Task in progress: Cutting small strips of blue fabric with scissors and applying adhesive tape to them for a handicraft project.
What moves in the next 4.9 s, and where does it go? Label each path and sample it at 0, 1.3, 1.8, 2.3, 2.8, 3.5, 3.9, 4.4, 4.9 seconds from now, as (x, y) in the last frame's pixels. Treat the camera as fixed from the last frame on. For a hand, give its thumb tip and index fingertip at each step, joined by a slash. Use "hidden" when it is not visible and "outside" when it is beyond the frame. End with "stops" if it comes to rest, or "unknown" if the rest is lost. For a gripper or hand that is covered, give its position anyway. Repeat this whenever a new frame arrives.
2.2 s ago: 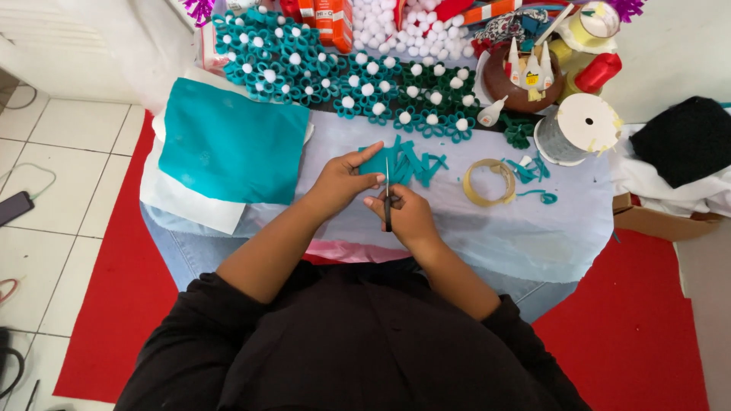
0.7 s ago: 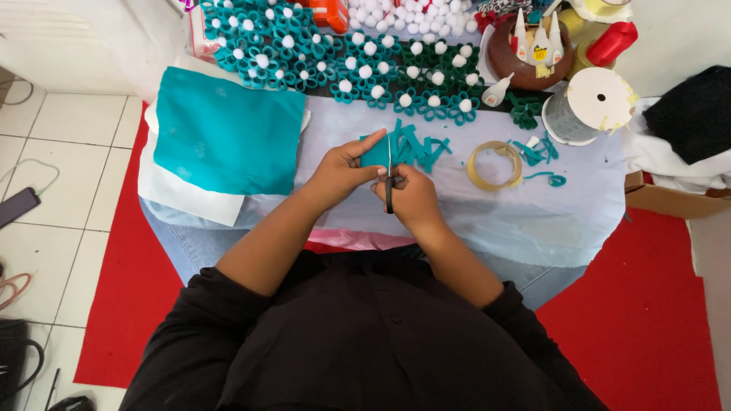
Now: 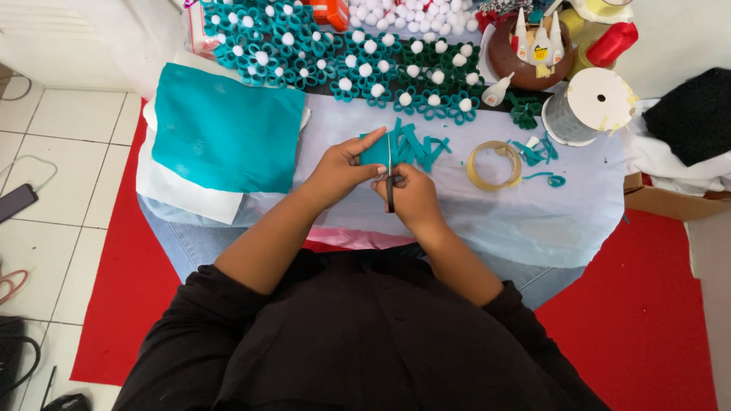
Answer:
black-handled scissors: (389, 175) (393, 173) (402, 169) (408, 168) (378, 192) (402, 185) (398, 190) (385, 196) (386, 201)
left hand: (379, 170)/(378, 131) (378, 167)/(378, 130) (376, 160)/(379, 125) (377, 158)/(380, 125) (373, 160)/(376, 129) (376, 158)/(385, 141) (369, 155)/(375, 128) (371, 162)/(372, 131) (368, 158)/(363, 123)
right hand: (377, 185)/(380, 183) (380, 182)/(381, 179) (385, 178)/(387, 175) (389, 173)/(390, 167) (364, 208)/(368, 196) (382, 190)/(391, 181) (379, 196)/(390, 184) (363, 204)/(380, 201) (366, 207)/(378, 204)

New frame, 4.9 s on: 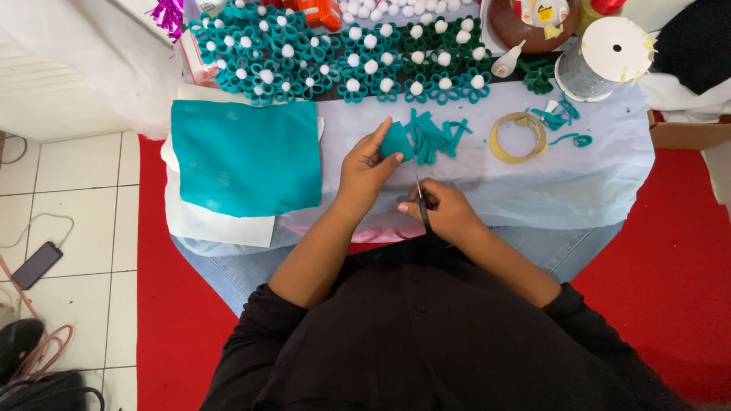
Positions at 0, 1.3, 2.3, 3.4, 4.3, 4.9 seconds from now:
black-handled scissors: (420, 196) (415, 185) (411, 173) (414, 166) (415, 165) (434, 153)
left hand: (392, 157)/(382, 123) (397, 161)/(387, 125) (397, 163)/(387, 127) (403, 163)/(392, 125) (403, 167)/(393, 127) (396, 156)/(396, 125)
right hand: (402, 206)/(412, 200) (395, 194)/(406, 192) (393, 185)/(405, 180) (402, 181)/(418, 176) (397, 178)/(410, 175) (416, 166)/(428, 153)

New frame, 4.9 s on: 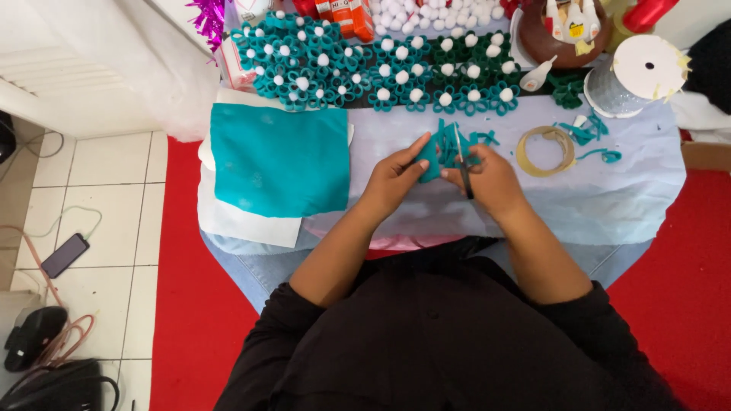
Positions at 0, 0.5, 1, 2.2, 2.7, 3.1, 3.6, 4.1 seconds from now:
black-handled scissors: (463, 162) (458, 155) (472, 146) (448, 181) (447, 180) (448, 179) (447, 174) (441, 188)
small teal fabric piece: (428, 160) (428, 170) (433, 171) (427, 163) (428, 162) (427, 163) (427, 161) (414, 174)
left hand: (424, 163)/(425, 134) (431, 175)/(419, 128) (432, 174)/(442, 156) (437, 178)/(431, 141) (436, 177)/(431, 139) (437, 175)/(430, 139) (436, 175)/(430, 138) (423, 187)/(417, 151)
right hand: (444, 174)/(456, 161) (439, 168)/(446, 147) (447, 161)/(455, 143) (430, 194)/(435, 192) (435, 194)/(436, 193) (435, 194)/(436, 191) (435, 190)/(437, 184) (431, 200)/(431, 195)

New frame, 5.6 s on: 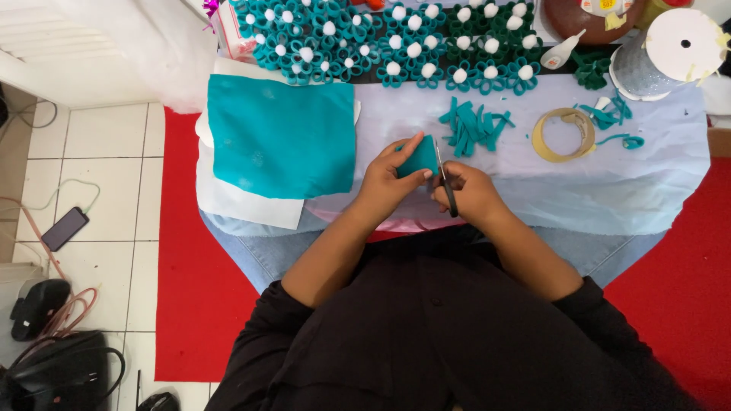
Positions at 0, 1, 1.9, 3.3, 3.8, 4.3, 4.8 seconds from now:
black-handled scissors: (443, 179) (453, 178) (460, 173) (460, 163) (457, 154) stops
small teal fabric piece: (419, 158) (420, 154) (441, 135) stops
left hand: (427, 169)/(418, 132) (429, 167)/(420, 130) (451, 147)/(445, 105) stops
right hand: (434, 194)/(432, 189) (437, 189)/(438, 182) (440, 186)/(448, 182) (443, 177)/(448, 172) (442, 170)/(452, 161) (445, 159)/(457, 162) (444, 160)/(459, 163)

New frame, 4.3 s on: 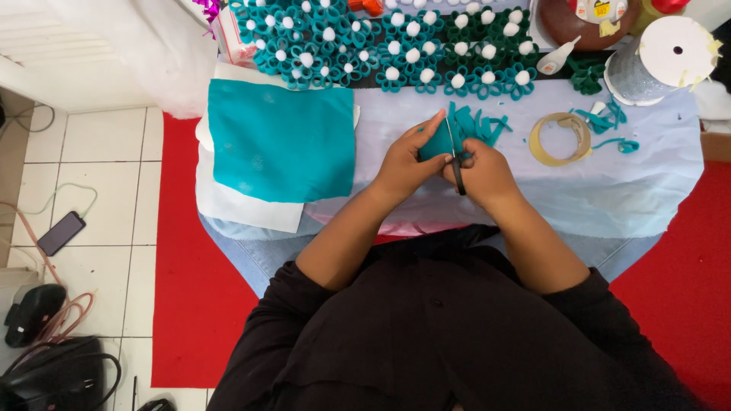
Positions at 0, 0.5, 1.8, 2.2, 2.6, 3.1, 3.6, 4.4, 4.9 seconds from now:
black-handled scissors: (455, 156) (455, 155) (460, 178) (457, 178) (457, 171) (456, 168) (456, 161) (459, 160) (474, 184)
left hand: (449, 154)/(440, 109) (449, 154)/(441, 110) (447, 151)/(440, 117) (445, 151)/(437, 115) (446, 154)/(441, 116) (446, 153)/(439, 115) (447, 155)/(439, 115) (448, 159)/(444, 118) (438, 148)/(439, 128)
right hand: (443, 163)/(455, 167) (443, 165)/(457, 168) (439, 187)/(451, 186) (436, 187)/(449, 186) (437, 181)/(452, 180) (436, 183)/(448, 178) (437, 177)/(457, 145) (442, 176)/(455, 146) (456, 200)/(458, 184)

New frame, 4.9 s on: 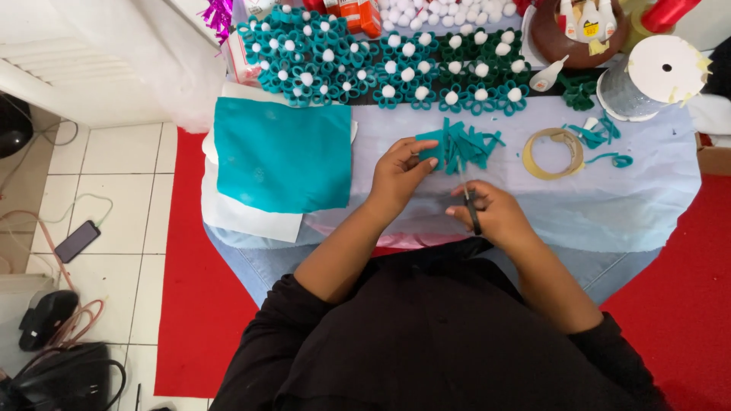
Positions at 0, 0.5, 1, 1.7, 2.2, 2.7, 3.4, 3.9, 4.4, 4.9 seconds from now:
black-handled scissors: (467, 196) (452, 191) (454, 195) (451, 192) (451, 190) (451, 189) (449, 180) (448, 170) (450, 172) (461, 174)
small teal fabric piece: (431, 147) (436, 149) (436, 148) (435, 149) (435, 148) (435, 148) (435, 148) (435, 150) (436, 152) (444, 158)
left hand: (431, 161)/(433, 142) (436, 166)/(431, 136) (433, 162)/(429, 132) (434, 164)/(431, 133) (434, 163)/(430, 132) (435, 164)/(430, 131) (434, 163)/(429, 131) (436, 164)/(431, 131) (437, 165)/(433, 133) (440, 175)/(440, 140)
right hand: (450, 212)/(452, 197) (429, 202)/(440, 197) (431, 204)/(441, 201) (428, 200)/(438, 198) (429, 198)/(439, 200) (429, 200)/(441, 200) (426, 191)/(439, 189) (435, 185)/(449, 174) (435, 182)/(452, 180) (451, 184)/(471, 173)

